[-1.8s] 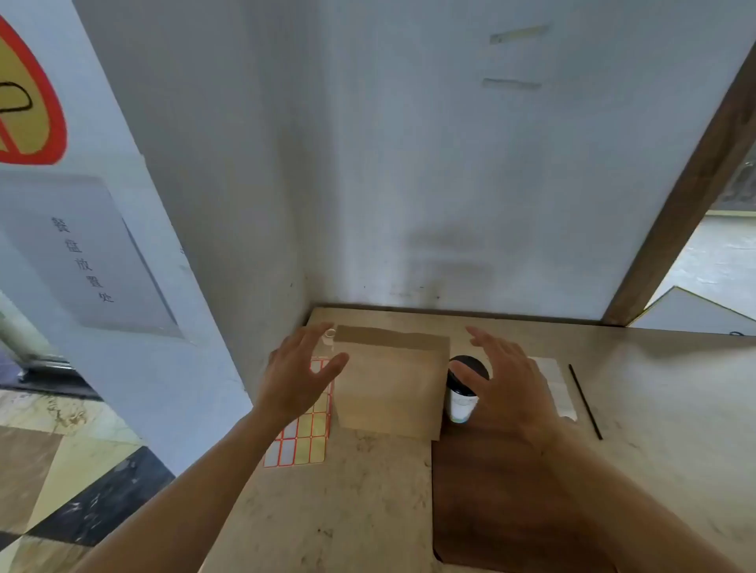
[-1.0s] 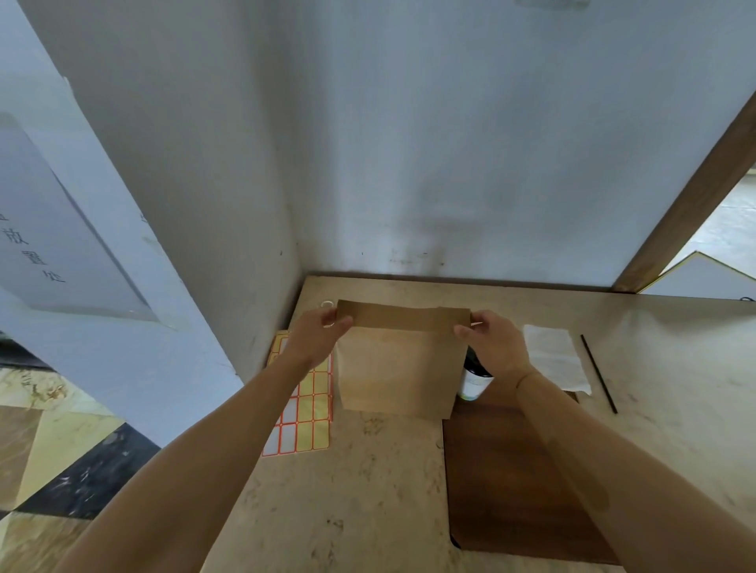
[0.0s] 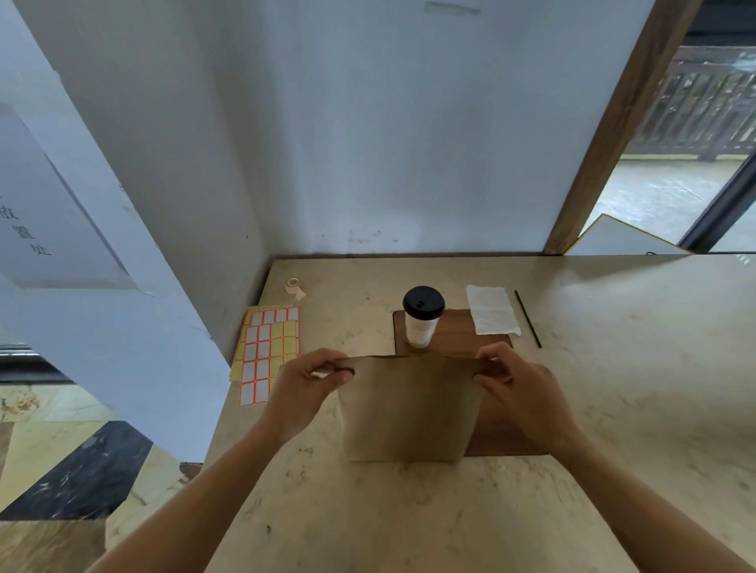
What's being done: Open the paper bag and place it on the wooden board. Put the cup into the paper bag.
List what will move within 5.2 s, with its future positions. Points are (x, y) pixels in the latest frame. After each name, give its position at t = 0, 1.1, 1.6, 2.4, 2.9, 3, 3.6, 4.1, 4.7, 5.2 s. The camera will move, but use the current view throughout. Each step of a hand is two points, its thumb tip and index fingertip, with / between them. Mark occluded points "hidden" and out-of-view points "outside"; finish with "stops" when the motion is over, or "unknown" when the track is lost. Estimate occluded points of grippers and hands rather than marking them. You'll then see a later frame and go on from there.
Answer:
brown paper bag: (409, 408) (408, 408) (408, 414) (411, 402) (412, 399) (410, 397) (427, 382) (425, 381) (431, 372) (432, 370)
left hand: (350, 377)/(352, 365) (385, 357)/(367, 370) (386, 370)/(392, 357) (391, 399)/(395, 361) (379, 401)/(394, 335) (385, 392)/(396, 336) (411, 376)/(408, 328) (401, 372)/(401, 326) (406, 371)/(411, 315) (411, 381)/(414, 310)
right hand: (476, 378)/(473, 357) (431, 372)/(452, 385) (424, 375)/(417, 368) (427, 399)/(415, 355) (425, 410)/(420, 329) (417, 408)/(417, 324) (426, 389)/(439, 314) (437, 373)/(431, 305) (443, 257)/(439, 238) (430, 328)/(405, 285)

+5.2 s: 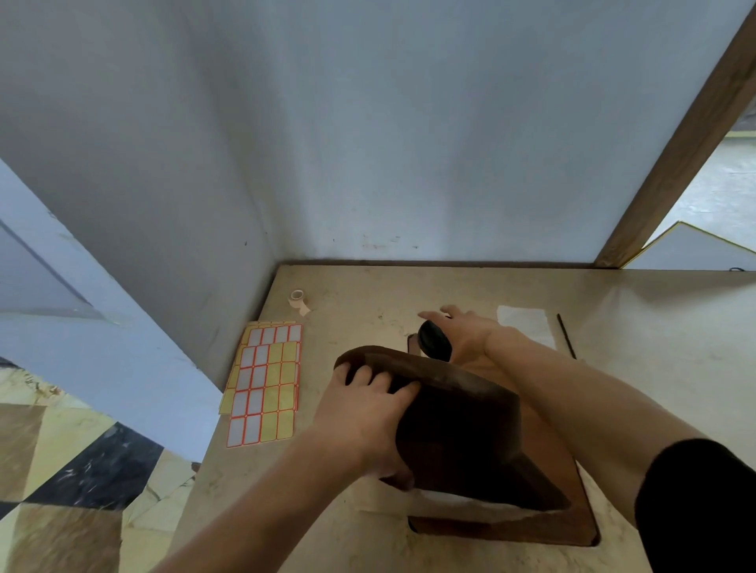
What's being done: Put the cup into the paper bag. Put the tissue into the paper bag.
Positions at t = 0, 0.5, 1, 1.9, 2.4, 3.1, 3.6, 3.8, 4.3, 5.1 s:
brown paper bag: (446, 447) (444, 450) (435, 459) (434, 499) (419, 485) (413, 465) (409, 459) (409, 461) (427, 468) (429, 458)
white cup with black lid: (435, 341) (432, 341) (466, 294) (409, 441) (416, 442) (403, 441) hidden hidden hidden hidden
left hand: (416, 470)/(426, 368) (409, 473)/(424, 371) (404, 480)/(422, 377) (404, 465)/(412, 377) (392, 491)/(412, 364) (396, 493)/(407, 363) (395, 495)/(406, 365) (395, 494)/(408, 367) (404, 487)/(416, 369) (403, 475)/(419, 363)
right hand: (449, 371)/(422, 314) (443, 367)/(424, 321) (470, 318)/(467, 248) (411, 478)/(406, 374) (430, 476)/(413, 382) (391, 461)/(382, 388) (379, 465)/(370, 406) (380, 471)/(373, 407) (445, 484)/(421, 382) (486, 319)/(483, 308)

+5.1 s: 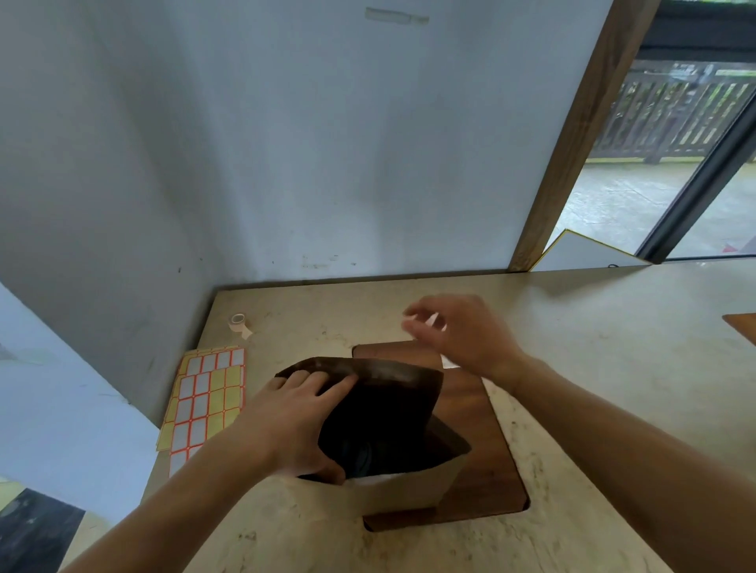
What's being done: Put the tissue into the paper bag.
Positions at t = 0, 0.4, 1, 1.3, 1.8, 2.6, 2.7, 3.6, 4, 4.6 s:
brown paper bag: (372, 447) (378, 427) (371, 437) (372, 438) (370, 437) (371, 465) stops
white tissue: (449, 360) (449, 360) (448, 333) (446, 335) (446, 328) (359, 406) (360, 406) (352, 394) (358, 400) (355, 392)
left hand: (350, 467)/(357, 363) (363, 470)/(367, 359) (336, 462)/(347, 388) (341, 473)/(347, 390) (355, 479)/(362, 366) (334, 417)/(338, 394) (318, 395)/(330, 383) (320, 352)/(325, 359) (338, 369)/(337, 364) (335, 366)/(338, 365)
right hand: (410, 316)/(409, 308) (471, 330)/(465, 324) (460, 336)/(452, 332) (455, 333)/(457, 336) (450, 314)/(451, 308) (368, 361)/(369, 360) (368, 361)/(371, 363) (379, 369)/(384, 361) (374, 379)/(370, 368) (373, 371)/(361, 352)

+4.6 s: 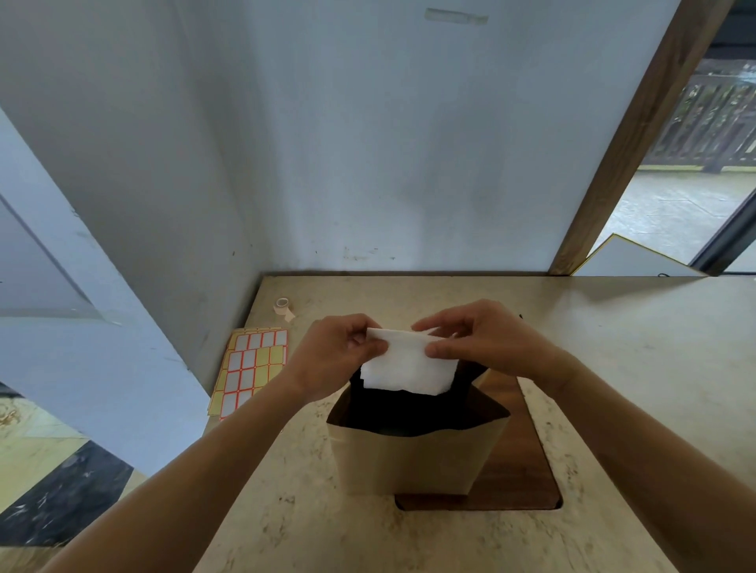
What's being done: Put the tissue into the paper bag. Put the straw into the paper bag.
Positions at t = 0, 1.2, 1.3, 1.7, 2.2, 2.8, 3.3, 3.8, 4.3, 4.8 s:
brown paper bag: (411, 435) (413, 422) (415, 421) (412, 419) (406, 421) (420, 431) (421, 420) (432, 388) (426, 393) (428, 393)
white tissue: (409, 362) (413, 396) (422, 393) (415, 405) hidden hidden hidden (428, 436) stops
black straw: (526, 339) (526, 339) (526, 339) (526, 339) (526, 339) (526, 339) (526, 339) (526, 339) (525, 324) (519, 303)
left hand: (384, 342)/(387, 341) (379, 453)/(397, 357) (381, 452)/(398, 354) (379, 448)/(400, 355) (380, 454)/(396, 360) (385, 449)/(406, 359) (403, 429)/(414, 336) (409, 437)/(416, 330) (406, 442)/(404, 354) (405, 441)/(417, 337)
right hand: (422, 348)/(409, 330) (420, 392)/(432, 396) (427, 394)/(436, 399) (410, 406)/(424, 403) (415, 421)/(421, 412) (414, 351)/(401, 352) (492, 321)/(490, 318) (531, 361)/(541, 359) (541, 361)/(544, 364) (511, 335)/(514, 327)

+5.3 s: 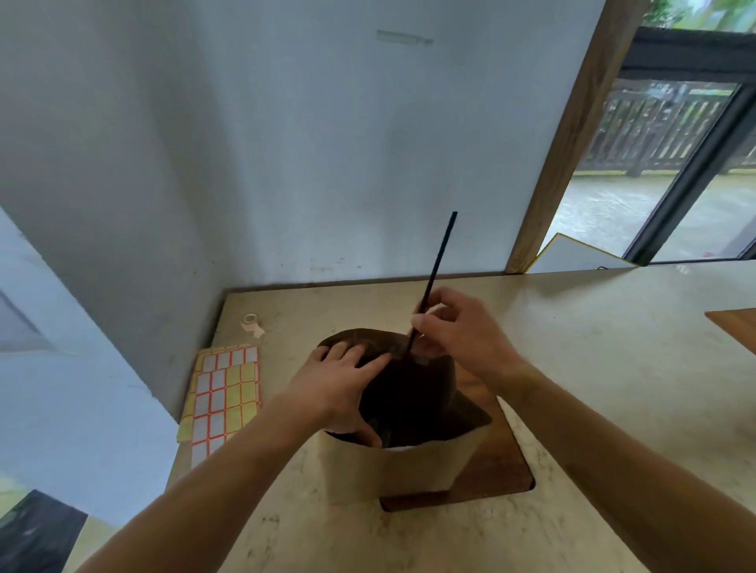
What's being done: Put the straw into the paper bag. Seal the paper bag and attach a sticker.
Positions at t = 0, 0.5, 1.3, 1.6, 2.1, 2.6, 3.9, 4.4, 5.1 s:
black straw: (431, 281) (402, 330) hidden hidden hidden hidden hidden hidden hidden
left hand: (382, 437)/(391, 346) (376, 438)/(387, 350) (375, 446)/(382, 352) (377, 447)/(386, 351) (379, 445)/(389, 351) (377, 444)/(386, 351) (345, 439)/(340, 382) (347, 429)/(340, 377) (345, 407)/(345, 407)
right hand: (414, 319)/(414, 314) (394, 362)/(395, 358) (389, 384)/(398, 392) (395, 400)/(399, 403) (398, 421)/(388, 403) (403, 413)/(395, 408) (445, 401)/(440, 387) (443, 401)/(436, 370) (440, 400)/(435, 398)

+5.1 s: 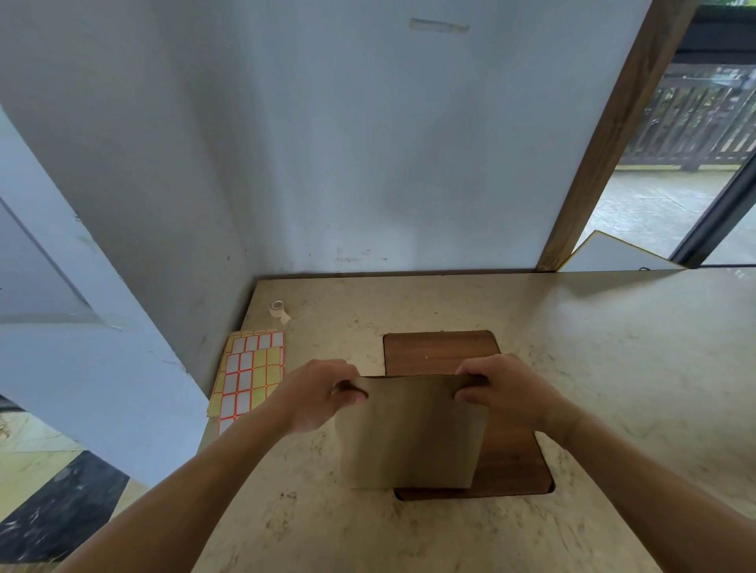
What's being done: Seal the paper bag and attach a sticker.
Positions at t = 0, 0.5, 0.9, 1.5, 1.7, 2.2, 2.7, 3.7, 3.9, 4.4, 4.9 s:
brown paper bag: (411, 430) (412, 434) (412, 446) (410, 449) (404, 442) (405, 446) (407, 448) (437, 436) stops
sheet of red-bordered stickers: (252, 386) (252, 386) (252, 386) (252, 386) (252, 386) (252, 386) (252, 386) (252, 386) (248, 390) (244, 387) (235, 373)
left hand: (361, 394)/(361, 394) (365, 387)/(383, 377) (387, 411)/(381, 399) (407, 409)/(399, 409) (361, 404)/(362, 401) (351, 411)/(355, 403) (336, 400)/(338, 391) (240, 433)/(234, 405) (241, 440)/(235, 407) (244, 438)/(236, 408) (231, 397)/(225, 369)
right hand: (457, 394)/(451, 391) (458, 398)/(440, 371) (444, 410)/(433, 397) (429, 406)/(423, 407) (455, 403)/(447, 400) (455, 411)/(445, 405) (376, 396)/(373, 388) (257, 411)/(266, 398) (264, 413)/(278, 401) (246, 420)/(251, 417) (234, 393)/(236, 377)

